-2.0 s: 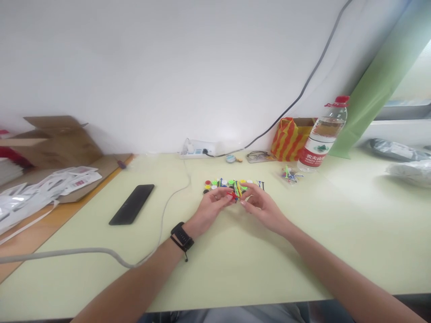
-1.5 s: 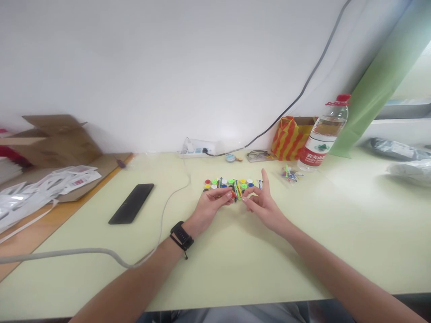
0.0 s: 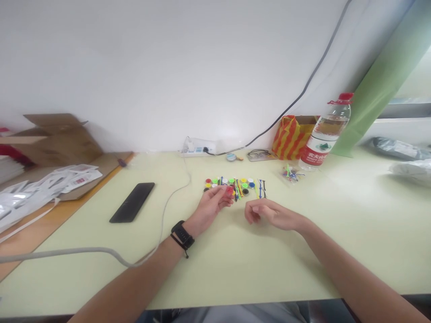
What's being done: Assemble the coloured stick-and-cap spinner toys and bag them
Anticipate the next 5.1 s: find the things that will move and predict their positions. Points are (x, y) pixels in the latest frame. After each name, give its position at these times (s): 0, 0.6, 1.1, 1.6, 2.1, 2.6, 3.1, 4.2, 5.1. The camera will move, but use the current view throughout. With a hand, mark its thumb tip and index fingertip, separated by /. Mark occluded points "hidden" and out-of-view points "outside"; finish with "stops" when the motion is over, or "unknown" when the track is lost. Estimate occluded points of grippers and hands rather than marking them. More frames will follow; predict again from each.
red stick-and-cap spinner: (230, 191) (243, 206) (280, 189) hidden hidden hidden hidden (281, 192) (281, 192)
black plastic stick: (265, 188) (265, 188) (265, 188) (265, 188) (263, 188) (272, 184) (257, 186) (244, 190) (241, 197)
black round cap: (245, 191) (245, 191) (245, 191) (245, 191) (245, 191) (245, 191) (245, 191) (235, 197) (237, 199)
left hand: (228, 187)/(232, 192) (241, 201)/(244, 205) (233, 198)/(245, 206) (222, 216)/(226, 208) (228, 213)/(233, 206) (231, 205)/(235, 204) (232, 194)/(237, 204) (240, 203)/(236, 195) (242, 204)/(242, 196)
right hand: (251, 208)/(255, 226) (242, 205)/(250, 211) (281, 192)/(288, 197) (266, 191)/(262, 189) (269, 189)/(265, 191) (280, 186)/(279, 187) (260, 190)/(256, 192) (250, 195)/(249, 197) (244, 202)/(243, 197)

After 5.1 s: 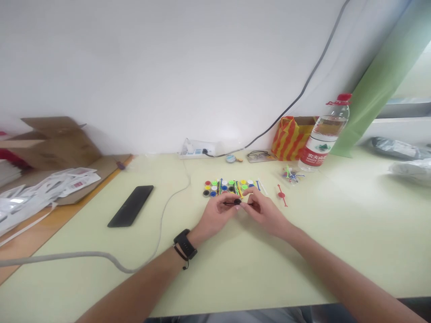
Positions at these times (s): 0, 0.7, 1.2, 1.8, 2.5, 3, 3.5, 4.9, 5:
black plastic stick: (240, 202) (240, 204) (244, 210) (241, 204) (239, 200) (239, 200) (235, 195) (241, 202) (241, 202)
left hand: (242, 206)/(242, 199) (241, 207)/(241, 203) (244, 211)/(244, 200) (240, 205)/(237, 198) (236, 200)/(237, 194) (237, 200)/(237, 194) (230, 195)/(234, 189) (238, 202)/(237, 197) (239, 203)/(239, 197)
right hand: (244, 205)/(243, 199) (246, 205)/(241, 200) (247, 199)/(248, 192) (251, 194)/(265, 217) (247, 203)/(247, 180) (249, 196)/(258, 208) (254, 190)/(259, 202) (247, 202)/(251, 201) (245, 205)/(247, 201)

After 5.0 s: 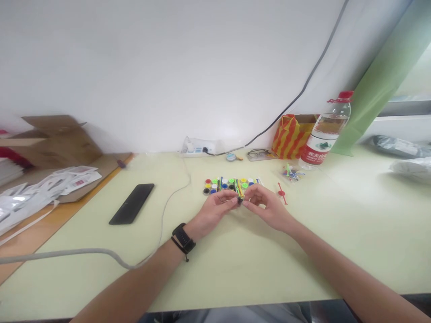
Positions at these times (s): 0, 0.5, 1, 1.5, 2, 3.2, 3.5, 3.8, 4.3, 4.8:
black plastic stick: (241, 200) (239, 203) (239, 201) (236, 208) (237, 203) (236, 200) (236, 201) (236, 205) (242, 210) (271, 186)
black round cap: (240, 200) (238, 199) (238, 200) (240, 202) (239, 200) (237, 198) (238, 199) (239, 200) (243, 203) (275, 189)
left hand: (238, 200)/(239, 195) (237, 199)/(238, 195) (237, 199)/(238, 198) (240, 203)/(241, 197) (237, 199)/(238, 195) (237, 200)/(236, 193) (237, 200)/(236, 194) (239, 203)/(238, 196) (244, 208)/(243, 198) (244, 208)/(243, 206)
right hand: (245, 202)/(247, 199) (247, 201)/(245, 197) (252, 195)/(262, 214) (243, 204)/(243, 201) (251, 195)/(244, 190) (249, 194)/(244, 193) (249, 194)/(259, 209) (244, 201)/(245, 198) (246, 202)/(247, 205) (277, 190)/(280, 195)

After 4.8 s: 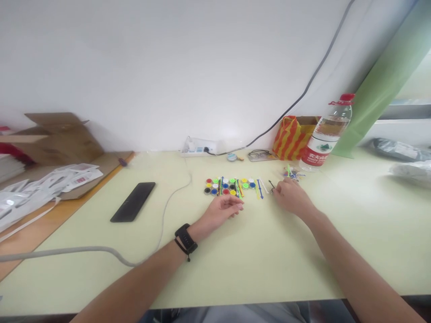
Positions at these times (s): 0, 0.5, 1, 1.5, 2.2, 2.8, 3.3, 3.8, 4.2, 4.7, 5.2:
blue plastic stick: (260, 188) (260, 188) (260, 191) (265, 183) (262, 189) (263, 190) (263, 192) (255, 206) (251, 208) (245, 199) (237, 202)
blue round cap: (253, 185) (253, 185) (253, 185) (253, 185) (253, 185) (253, 185) (254, 190) (245, 212) (241, 210) (237, 204) (239, 204)
left hand: (245, 207)/(244, 206) (245, 207)/(244, 207) (245, 207)/(244, 207) (246, 208)/(244, 207) (246, 208)/(245, 208) (246, 208)/(245, 207) (246, 208)/(245, 209) (247, 220)/(249, 208) (248, 216)/(245, 212) (245, 210)/(242, 204) (247, 210)/(246, 203)
right hand: (278, 191)/(280, 196) (268, 189)/(269, 188) (265, 193)/(261, 195) (267, 190)/(267, 189) (265, 192)/(257, 187) (265, 193)/(259, 193) (266, 195)/(261, 194) (259, 207)/(256, 210) (258, 206)/(253, 210) (251, 197)/(247, 201) (244, 205)/(247, 207)

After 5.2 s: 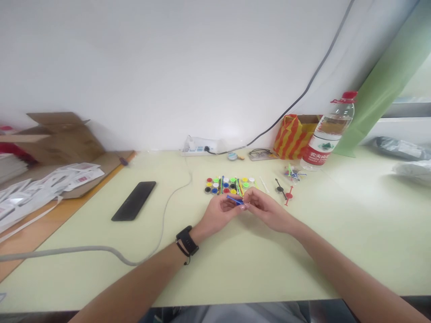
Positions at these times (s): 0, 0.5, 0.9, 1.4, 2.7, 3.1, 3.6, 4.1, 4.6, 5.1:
left hand: (247, 209)/(247, 203) (249, 212)/(247, 208) (243, 203)/(236, 198) (246, 209)/(244, 205) (241, 198)/(241, 194) (243, 201)/(242, 194) (240, 197)/(240, 196) stops
right hand: (245, 204)/(247, 206) (249, 200)/(247, 194) (243, 208)/(240, 200) (249, 197)/(247, 195) (247, 198)/(253, 200) (246, 200)/(245, 194) (253, 196)/(245, 191) (247, 201)/(249, 200) (249, 197)/(247, 182) (251, 194)/(250, 194)

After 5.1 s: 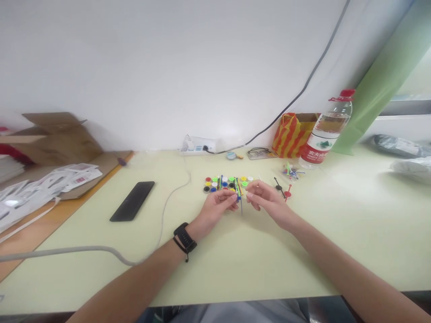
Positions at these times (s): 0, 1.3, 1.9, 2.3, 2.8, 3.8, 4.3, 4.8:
right hand: (249, 194)/(248, 193) (247, 201)/(246, 174) (244, 200)/(245, 198) (244, 201)/(241, 193) (249, 196)/(249, 202) (246, 202)/(242, 181) (243, 202)/(245, 199) (244, 201)/(243, 204)

